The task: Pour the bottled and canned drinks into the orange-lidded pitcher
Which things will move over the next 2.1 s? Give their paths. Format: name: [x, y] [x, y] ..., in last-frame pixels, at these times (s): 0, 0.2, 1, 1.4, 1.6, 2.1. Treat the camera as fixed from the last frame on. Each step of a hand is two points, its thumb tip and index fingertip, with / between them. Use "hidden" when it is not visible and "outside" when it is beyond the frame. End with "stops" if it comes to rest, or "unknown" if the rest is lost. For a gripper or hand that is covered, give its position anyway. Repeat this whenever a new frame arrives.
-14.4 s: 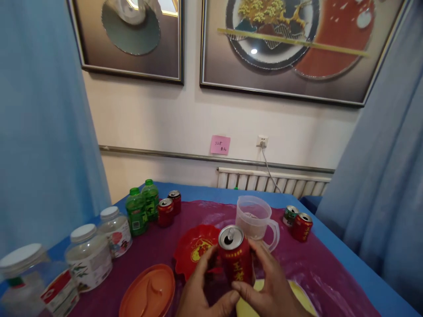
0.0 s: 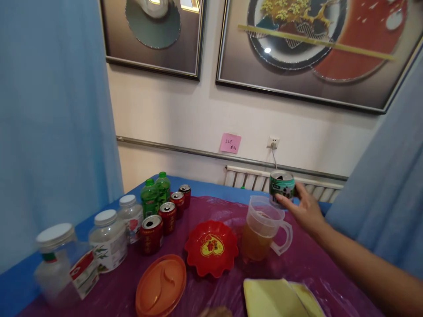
green and white can: [282, 188] [232, 260] [133, 258] [135, 262] [140, 258] [140, 258]
orange pitcher lid: [161, 285] [161, 285] [161, 285] [170, 290] [175, 293] [284, 253]
right hand: [275, 196]/[279, 185] [231, 274]/[232, 239] outside/[165, 316] [179, 316]/[174, 311] outside/[180, 313] [247, 289]/[259, 256]

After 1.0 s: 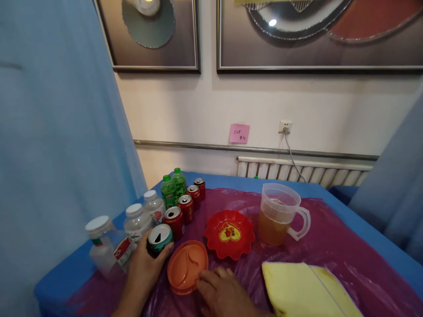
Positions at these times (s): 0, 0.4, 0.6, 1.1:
orange pitcher lid: [188, 266] [189, 266] [193, 269] [280, 233]
left hand: [170, 240]/[158, 230] [172, 245]/[152, 232] [170, 273]/[164, 251] [237, 264]/[239, 246]
right hand: [200, 315]/[192, 289] [204, 289]/[200, 284] [205, 290]/[205, 286] [261, 268]/[271, 239]

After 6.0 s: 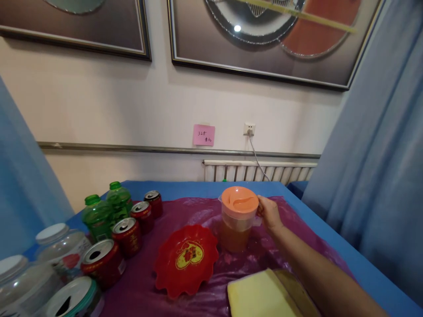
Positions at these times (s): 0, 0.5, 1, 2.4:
orange pitcher lid: [239, 200] [249, 200] stops
clear plastic pitcher: [237, 225] [248, 222] stops
right hand: [258, 195]/[262, 207] [270, 197]/[271, 210] [263, 260]/[258, 271] [243, 191]/[229, 212]

